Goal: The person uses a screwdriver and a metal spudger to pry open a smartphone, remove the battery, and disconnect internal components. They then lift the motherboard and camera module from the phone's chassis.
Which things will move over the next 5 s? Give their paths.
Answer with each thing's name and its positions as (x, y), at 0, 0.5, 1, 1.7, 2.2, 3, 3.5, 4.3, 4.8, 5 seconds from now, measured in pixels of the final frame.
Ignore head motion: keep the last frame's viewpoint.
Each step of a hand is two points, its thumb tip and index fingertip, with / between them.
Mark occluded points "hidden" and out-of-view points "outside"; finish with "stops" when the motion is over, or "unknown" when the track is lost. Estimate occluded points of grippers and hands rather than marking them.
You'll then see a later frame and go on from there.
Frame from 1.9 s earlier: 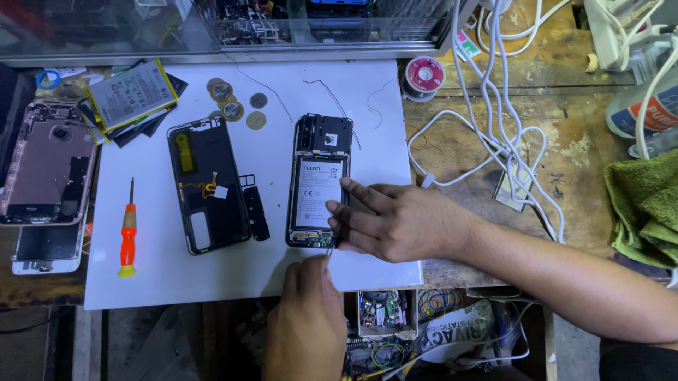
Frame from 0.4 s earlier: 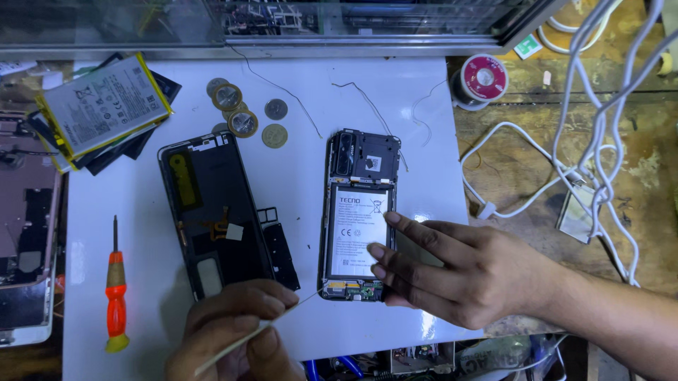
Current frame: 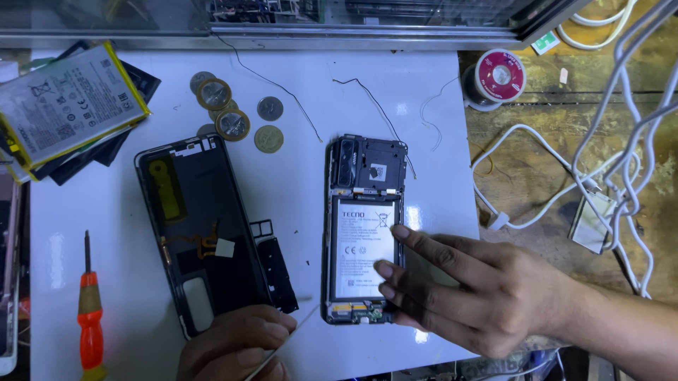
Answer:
opened Tecno smartphone: (363, 231) (363, 231) (363, 231) (363, 231) (383, 228) (390, 240) (388, 251) (391, 231) (386, 226) (382, 227)
metal tweezers: (278, 349) (289, 350) (290, 360) (317, 363) (346, 366) (317, 274) stops
orange screwdriver: (90, 312) (90, 312) (90, 312) (90, 312) (90, 312) (90, 312) (49, 330) (461, 294) hidden hidden
black motherboard cover with camera frame: (368, 165) (368, 165) (368, 165) (368, 165) (400, 164) (393, 172) (380, 173) stops
left hand: (280, 355)/(261, 342) (281, 372)/(269, 347) (273, 369)/(265, 338) outside/(288, 375) (345, 357)/(340, 339) (292, 302)/(275, 283) (81, 344)/(60, 340) (474, 316)/(491, 261) (436, 362)/(440, 345) (427, 358)/(442, 334)
right hand: (403, 303)/(391, 283) (397, 308)/(391, 284) (395, 311)/(392, 287) (408, 337)/(394, 296) (403, 337)/(415, 293) (425, 345)/(411, 303) (424, 370)/(393, 301) (435, 356)/(426, 287) (434, 362)/(392, 270) (432, 361)/(389, 267)

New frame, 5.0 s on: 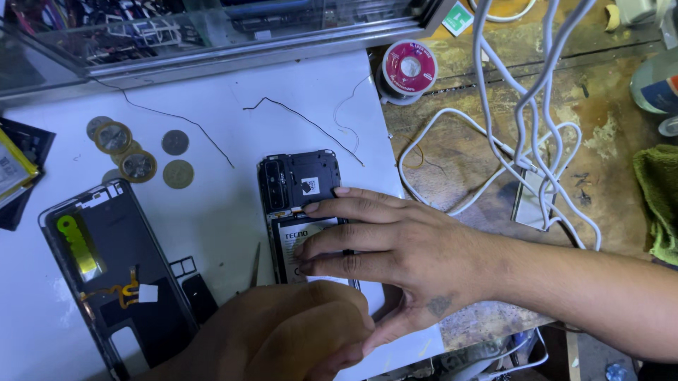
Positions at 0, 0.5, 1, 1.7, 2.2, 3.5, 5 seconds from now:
opened Tecno smartphone: (308, 233) (307, 229) (307, 239) (298, 241) (320, 244) (308, 253) (312, 250)
metal tweezers: (254, 271) (254, 271) (254, 271) (254, 271) (254, 271) (254, 271) (245, 294)
orange screwdriver: hidden hidden (364, 360) outside (351, 350) outside outside
left hand: (350, 361)/(357, 336) (355, 364)/(364, 334) outside/(383, 377) outside outside outside (261, 317)/(233, 331)
right hand: (369, 360)/(314, 273) (372, 350)/(311, 269) (380, 317)/(306, 267) (376, 319)/(302, 272) (381, 339)/(321, 276) (361, 285)/(316, 273) (370, 306)/(337, 299)

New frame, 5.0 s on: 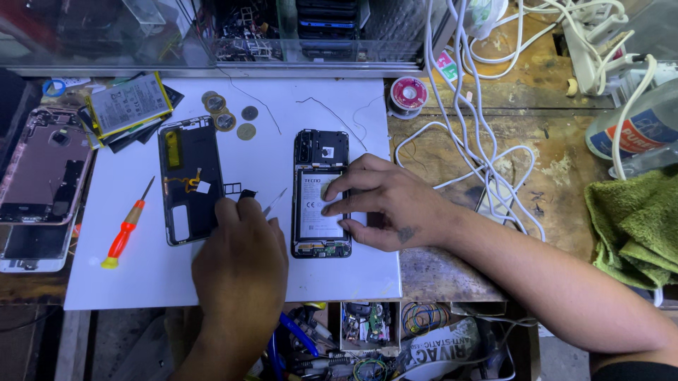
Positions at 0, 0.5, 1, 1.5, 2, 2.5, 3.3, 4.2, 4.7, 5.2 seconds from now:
metal tweezers: (269, 208) (276, 197) (274, 248) (285, 272) (276, 280) (303, 272) (340, 260) (339, 252) (340, 252) (248, 212)
left hand: (276, 226)/(256, 228) (274, 210)/(260, 214) (286, 241)/(295, 211) (327, 270)/(314, 260) (325, 272)/(308, 265) (342, 282)/(334, 275) (355, 295)/(340, 304) (352, 281)/(345, 281) (346, 275)/(338, 280) (300, 227)/(287, 217)
right hand: (352, 230)/(329, 216) (353, 225)/(328, 215) (342, 241)/(321, 219) (340, 242)/(317, 220) (340, 250)/(317, 221) stops

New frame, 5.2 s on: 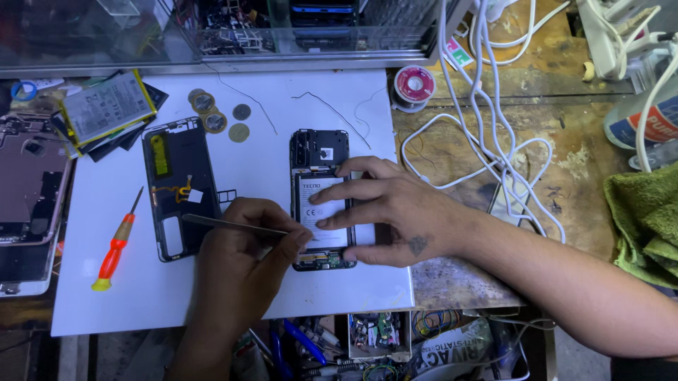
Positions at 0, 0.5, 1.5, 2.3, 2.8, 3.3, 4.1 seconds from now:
opened Tecno smartphone: (322, 200) (317, 190) (321, 185) (316, 191) stops
metal tweezers: (244, 228) (257, 228) (288, 230) (341, 181) (261, 243) (297, 214) (314, 210)
left hand: (302, 235)/(287, 224) (330, 233)/(326, 217) (320, 249)/(333, 239) (317, 219)/(341, 195) (320, 249)/(332, 218) (333, 238)/(314, 220) (330, 231)/(322, 222)
right hand: (351, 260)/(324, 231) (355, 260)/(333, 226) (363, 221)/(330, 212) (362, 235)/(352, 229) (357, 225)/(328, 211) (362, 229)/(325, 212) (356, 241)/(326, 215)

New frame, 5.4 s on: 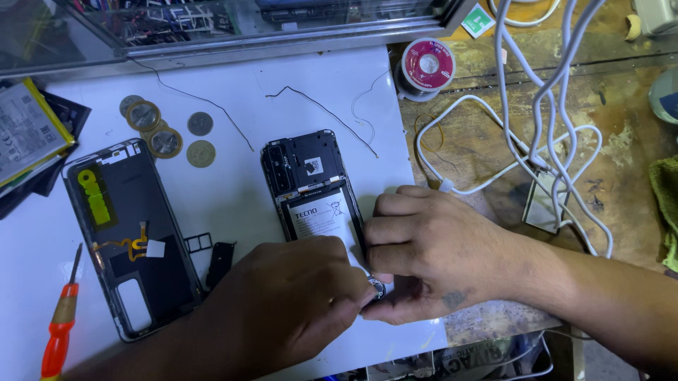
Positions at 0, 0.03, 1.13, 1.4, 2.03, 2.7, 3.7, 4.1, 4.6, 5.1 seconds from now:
opened Tecno smartphone: (321, 220) (320, 221) (321, 220) (328, 219) (333, 217) (329, 226) stops
metal tweezers: hidden hidden (323, 260) (329, 246) (338, 235) (342, 221) (354, 237) (350, 233) (343, 227) (339, 227)
left hand: (356, 307)/(348, 289) (358, 303)/(347, 287) (360, 282)/(343, 269) (370, 271)/(349, 257) (369, 255)/(347, 245) (365, 233)/(342, 228) (358, 229)/(350, 182) (354, 220)/(341, 171) (342, 205)/(325, 152) (338, 203)/(310, 156)
right hand: (371, 316)/(395, 274) (372, 316)/(394, 274) (376, 318)/(390, 270) (383, 317)/(399, 258) (396, 322)/(409, 257) (394, 317)/(410, 253) (398, 312)/(376, 247) (401, 314)/(364, 250) (398, 313)/(368, 253) (399, 313)/(370, 251)

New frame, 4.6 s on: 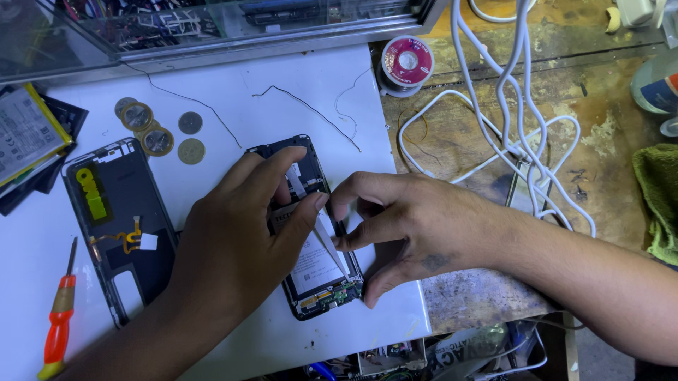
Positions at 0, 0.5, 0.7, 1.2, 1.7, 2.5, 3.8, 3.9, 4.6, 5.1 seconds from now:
opened Tecno smartphone: (304, 226) (305, 226) (303, 226) (306, 232) (307, 234) (304, 234) (312, 238) stops
metal tweezers: (320, 226) (317, 226) (317, 226) (330, 266) (320, 239) (312, 243) (314, 254) (269, 235) (183, 160) hidden
black motherboard cover with camera frame: (291, 158) (291, 158) (291, 158) (291, 158) (291, 158) (291, 158) (291, 158) (291, 158) (241, 144) (236, 143)
left hand: (318, 205)/(301, 154) (315, 203)/(289, 158) (316, 205)/(299, 162) (339, 235)/(343, 181) (326, 217)/(313, 159) (315, 219)/(296, 183) (308, 213)/(286, 190) (267, 186)/(258, 164) (225, 144)/(207, 130) (300, 203)/(277, 162)
right hand: (376, 310)/(346, 251) (377, 310)/(348, 249) (377, 311)/(350, 252) (373, 313)/(352, 261) (374, 317)/(351, 265) (355, 334)/(368, 282) (386, 315)/(358, 256) (385, 313)/(357, 249) (376, 302)/(338, 253) (377, 301)/(346, 255)

